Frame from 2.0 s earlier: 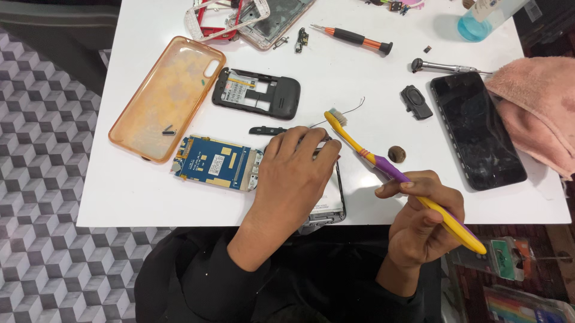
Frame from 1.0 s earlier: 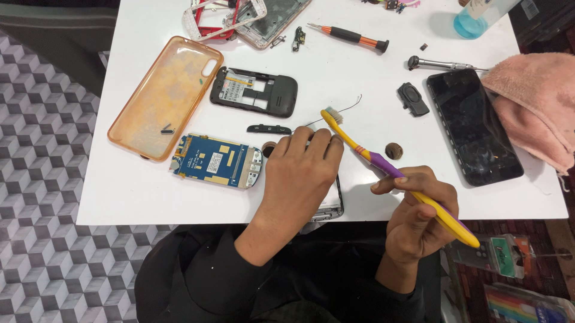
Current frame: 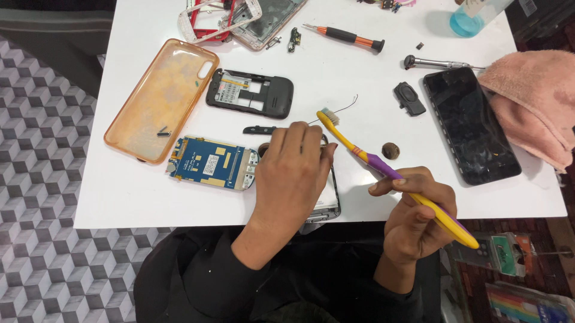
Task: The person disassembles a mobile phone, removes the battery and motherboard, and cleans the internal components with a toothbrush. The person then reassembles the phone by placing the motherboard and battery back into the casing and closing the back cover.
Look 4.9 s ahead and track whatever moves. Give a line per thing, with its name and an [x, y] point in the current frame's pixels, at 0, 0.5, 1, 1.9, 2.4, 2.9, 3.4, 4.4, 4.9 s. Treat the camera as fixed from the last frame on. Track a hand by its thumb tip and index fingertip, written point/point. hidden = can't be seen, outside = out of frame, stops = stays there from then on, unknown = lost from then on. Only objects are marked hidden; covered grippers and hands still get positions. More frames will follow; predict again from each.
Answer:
yellow and purple toothbrush: [395, 177] [394, 177] [393, 177] [397, 178] [403, 170] [383, 133] [387, 118] stops
phone front housing with white display backing: [323, 187] [323, 186] [323, 186] [327, 187] [326, 188] [321, 193] [322, 192] [333, 206] [333, 207]
left hand: [331, 149]/[317, 136] [332, 147]/[312, 144] [328, 147]/[315, 141] [330, 142]/[317, 143] [331, 149]/[327, 146] [339, 162]/[333, 158] [340, 164]/[335, 159] [339, 183]/[349, 163] [340, 180]/[346, 165]
right hand: [427, 213]/[405, 181] [427, 212]/[406, 180] [425, 213]/[405, 182] [429, 214]/[407, 182] [416, 194]/[401, 169] [380, 168]/[372, 140] [354, 169]/[359, 159] [360, 166]/[366, 157] [358, 171]/[363, 162]

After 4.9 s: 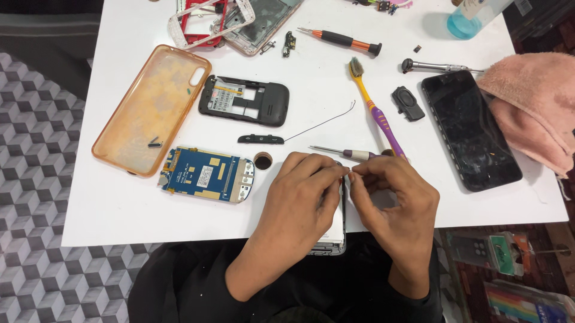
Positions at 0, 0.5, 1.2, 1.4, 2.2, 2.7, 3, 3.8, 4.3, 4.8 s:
phone front housing with white display backing: [330, 214] [328, 213] [325, 212] [324, 213] [321, 214] stops
left hand: [336, 186]/[342, 171] [337, 188]/[345, 174] [323, 181]/[336, 165] [323, 183]/[334, 169] [322, 182]/[331, 169] [320, 182]/[327, 174] [316, 183]/[325, 176] [316, 181]/[325, 175] [315, 183]/[325, 177] [326, 188]/[326, 180]
right hand: [354, 177]/[359, 167] [354, 176]/[355, 170] [355, 180]/[358, 175] [355, 180]/[359, 176] [357, 175]/[357, 170] [343, 187]/[343, 174] [351, 188]/[342, 176] [371, 192]/[347, 174] [364, 191]/[348, 178] [365, 189]/[348, 178]

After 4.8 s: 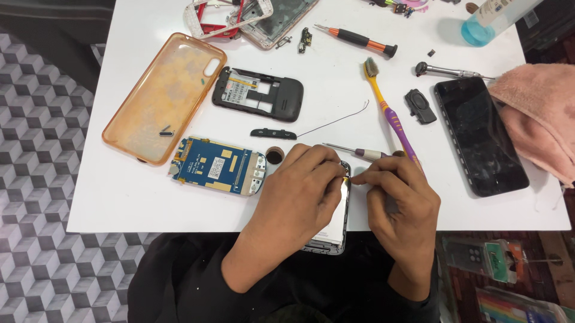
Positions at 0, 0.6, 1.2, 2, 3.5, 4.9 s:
left hand: [340, 183]/[340, 174] [332, 192]/[342, 180] [328, 190]/[339, 178] [340, 180]/[340, 175] [338, 193]/[343, 182] [306, 183]/[322, 163]
right hand: [377, 185]/[361, 174] [374, 187]/[359, 170] [375, 189]/[358, 171] [378, 187]/[361, 173] [379, 187]/[360, 174] [369, 192]/[352, 182]

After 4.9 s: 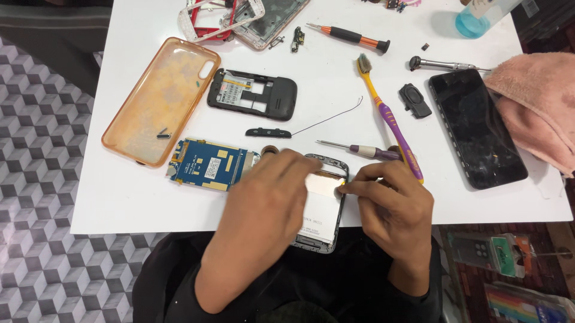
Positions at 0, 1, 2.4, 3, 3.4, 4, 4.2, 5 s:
left hand: [300, 184]/[315, 163] [297, 182]/[301, 160] [302, 163]/[296, 162] [296, 168]/[292, 166] [297, 168]/[293, 168] [293, 172]/[296, 164] [296, 168]/[292, 165] [297, 168]/[289, 166]
right hand: [366, 192]/[348, 182] [352, 196]/[329, 174] [350, 192]/[333, 174] [347, 191]/[331, 174] [347, 191]/[333, 174] [348, 191]/[334, 174] [348, 193]/[334, 174] [352, 189]/[332, 175]

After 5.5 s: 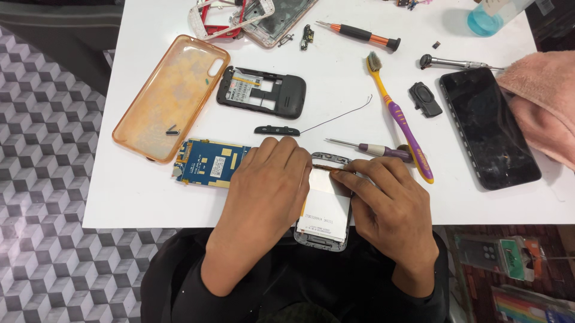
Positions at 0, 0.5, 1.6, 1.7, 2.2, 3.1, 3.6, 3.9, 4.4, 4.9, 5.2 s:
yellow and purple toothbrush: [398, 115] [398, 115] [398, 115] [398, 115] [398, 115] [398, 115] [409, 117] [431, 118] [534, 177] [509, 263] [521, 300]
phone front housing with white display backing: [324, 202] [326, 201] [328, 201] [328, 201] [326, 194] [321, 231] stops
blue phone motherboard: [218, 164] [218, 164] [218, 164] [218, 164] [218, 164] [218, 164] [218, 164] [226, 156] [251, 120] [351, 173] [346, 174]
purple and white screwdriver: [368, 148] [368, 148] [368, 148] [368, 148] [368, 148] [368, 148] [389, 149] [360, 106] stops
left hand: [306, 174]/[302, 169] [301, 195]/[304, 190] [305, 209]/[309, 195] [290, 198]/[308, 158] [314, 200]/[304, 182] [225, 142]/[225, 126] [243, 199]/[226, 140] [247, 181]/[232, 139] [229, 144]/[228, 124] [336, 160]/[350, 157] [332, 159]/[340, 139]
right hand: [362, 186]/[340, 172] [360, 187]/[341, 171] [361, 187]/[342, 171] [361, 188]/[342, 171] [357, 188]/[341, 168] [435, 160]/[434, 150] [439, 147]/[445, 134] [466, 152]/[468, 139] [556, 242]/[556, 232] [542, 236]/[573, 228] [457, 229]/[485, 204]

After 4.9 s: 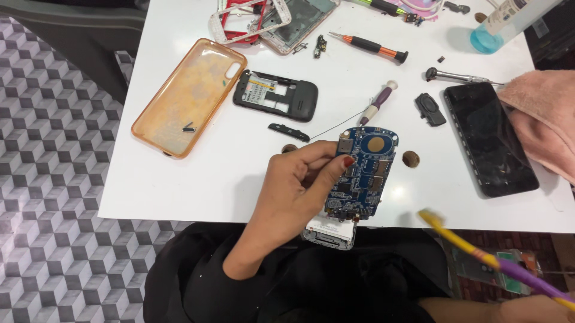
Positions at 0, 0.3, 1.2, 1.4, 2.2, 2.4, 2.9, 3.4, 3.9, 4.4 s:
yellow and purple toothbrush: [508, 267] [520, 300] [447, 244] [443, 233] [458, 256] [452, 255] [478, 245] [478, 240] [461, 210] [436, 207]
phone front housing with white display backing: [331, 224] [331, 224] [331, 224] [331, 224] [331, 224] [331, 224] [338, 203] [361, 187] [360, 187] [353, 204]
blue phone motherboard: [361, 173] [355, 174] [371, 183] [372, 180] [366, 184] [378, 189] [415, 210] [406, 192] [383, 199] [375, 213]
left hand: [347, 161]/[359, 160] [343, 160]/[350, 143] [358, 194]/[343, 140] [360, 192]/[338, 144] [344, 175]/[328, 130] [354, 191]/[346, 164] [329, 229]/[341, 166] [354, 219]/[351, 171] [350, 257]/[348, 183] [343, 271]/[354, 200]
right hand: [539, 242]/[568, 235] [458, 232]/[485, 209] [395, 217]/[414, 187] [384, 226]/[413, 182] [390, 216]/[429, 189] [400, 204]/[428, 187] [460, 199]/[492, 192] [437, 189]/[459, 175] [433, 180]/[431, 171] [409, 179]/[402, 164]

